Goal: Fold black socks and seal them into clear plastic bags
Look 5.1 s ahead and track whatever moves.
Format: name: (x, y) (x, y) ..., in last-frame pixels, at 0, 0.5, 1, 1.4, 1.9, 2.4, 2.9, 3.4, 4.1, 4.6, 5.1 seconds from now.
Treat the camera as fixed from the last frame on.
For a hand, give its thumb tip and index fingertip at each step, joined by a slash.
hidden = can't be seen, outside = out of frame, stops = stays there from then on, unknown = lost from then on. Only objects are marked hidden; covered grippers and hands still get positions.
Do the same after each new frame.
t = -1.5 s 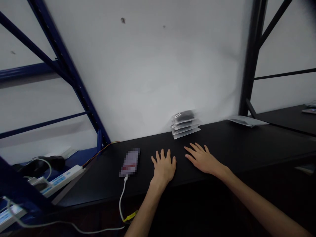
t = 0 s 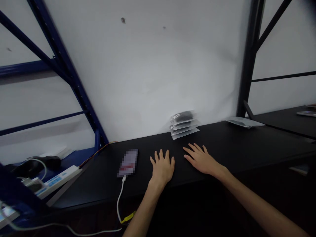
clear plastic bag with white label: (183, 117) (183, 117) (183, 117) (183, 117) (183, 117) (181, 117) (170, 132) (168, 137) (166, 144) stops
left hand: (172, 158)/(167, 151) (172, 158)/(167, 151) (172, 158)/(167, 151) (172, 159)/(167, 151) (171, 158)/(167, 151) (171, 158)/(167, 151) (164, 146)/(161, 139) (165, 144)/(166, 143) (165, 145)/(166, 143) (166, 146)/(167, 147) (155, 144)/(156, 146)

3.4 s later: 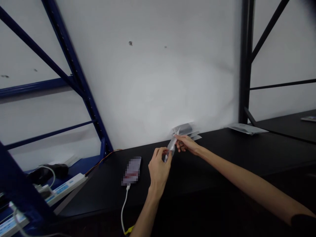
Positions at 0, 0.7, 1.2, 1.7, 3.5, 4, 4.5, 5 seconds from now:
clear plastic bag with white label: (171, 145) (170, 151) (169, 151) (170, 153) (173, 150) (176, 150) (180, 156) (213, 157)
black fabric garment: hidden hidden hidden hidden (173, 156) (174, 155) (159, 149) (173, 153)
left hand: (169, 152)/(169, 151) (169, 153)/(169, 151) (169, 153)/(171, 155) (159, 152)/(160, 154) (169, 160)/(172, 152) (171, 158)/(172, 151) (153, 149)/(152, 147) (159, 150)/(159, 153)
right hand: (174, 135)/(177, 145) (172, 151)/(170, 149) (172, 152)/(173, 151) (180, 145)/(182, 144) unknown

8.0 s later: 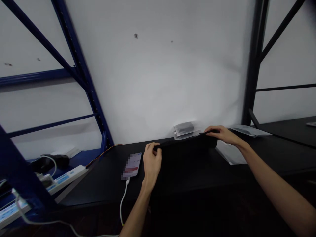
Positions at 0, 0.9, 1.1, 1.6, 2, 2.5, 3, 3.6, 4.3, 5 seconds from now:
black fabric garment: (184, 146) (180, 139) (180, 143) (181, 148) (181, 125) (182, 158) (184, 164) stops
clear plastic bag with white label: (185, 128) (185, 128) (185, 128) (185, 128) (185, 128) (185, 128) (185, 128) (183, 129) (169, 148) (173, 145)
left hand: (158, 149)/(161, 145) (151, 142)/(153, 138) (152, 143)/(154, 140) (148, 135)/(147, 136) (147, 137)/(149, 134) (160, 163)/(163, 161) (171, 165)/(169, 157) (171, 163)/(172, 156) (169, 149)/(170, 147) (161, 145)/(162, 145)
right hand: (207, 134)/(205, 134) (209, 125)/(208, 124) (207, 127)/(207, 126) (207, 123)/(206, 122) (212, 122)/(211, 121) (206, 153)/(201, 153) (202, 161)/(194, 153) (180, 135)/(177, 133) (172, 149)/(169, 147) (179, 138)/(178, 138)

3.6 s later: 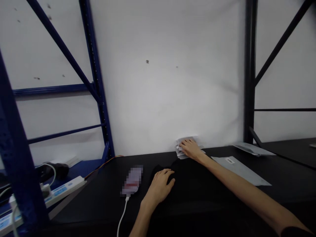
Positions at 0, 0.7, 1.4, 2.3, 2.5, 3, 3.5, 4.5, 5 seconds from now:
clear plastic bag with white label: (187, 143) (176, 162) (181, 159) (180, 162) (180, 163) (179, 170) (181, 167) (182, 162) (212, 138)
black fabric garment: hidden hidden hidden hidden hidden (173, 169) (175, 169) (171, 156) (157, 150)
left hand: (174, 178)/(176, 172) (173, 163)/(174, 161) (166, 159)/(166, 158) (162, 156)/(167, 159) (163, 159)/(168, 160) (166, 168)/(169, 170) (169, 172)/(172, 166) (166, 156)/(168, 153) (151, 149)/(151, 146)
right hand: (183, 149)/(181, 147) (176, 163)/(173, 161) (183, 153)/(182, 152) (186, 151)/(185, 151) (186, 156)/(185, 152) (184, 168)/(181, 165) (183, 169)/(180, 167) (183, 155)/(183, 156) (223, 141)/(216, 133)

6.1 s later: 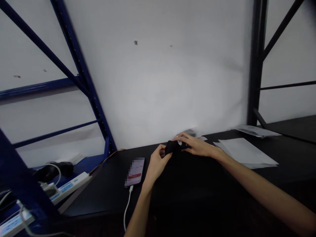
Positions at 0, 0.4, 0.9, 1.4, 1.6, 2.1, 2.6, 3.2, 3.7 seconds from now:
black fabric garment: (174, 149) (175, 152) (178, 160) (176, 158) (176, 159) (183, 146) (191, 159) (180, 142) (185, 131)
left hand: (172, 153)/(170, 152) (159, 150)/(154, 142) (166, 158)/(165, 151) (159, 152)/(154, 141) (156, 156)/(155, 145) (155, 145)/(157, 141) (155, 143)/(154, 142) (145, 141)/(143, 137) (152, 128)/(152, 125)
right hand: (184, 150)/(173, 142) (200, 153)/(191, 153) (196, 161)/(194, 160) (200, 168)/(194, 160) (199, 162)/(195, 158) (205, 127)/(204, 127) (218, 122)/(216, 122) (216, 111)/(216, 112) (216, 110)/(216, 111)

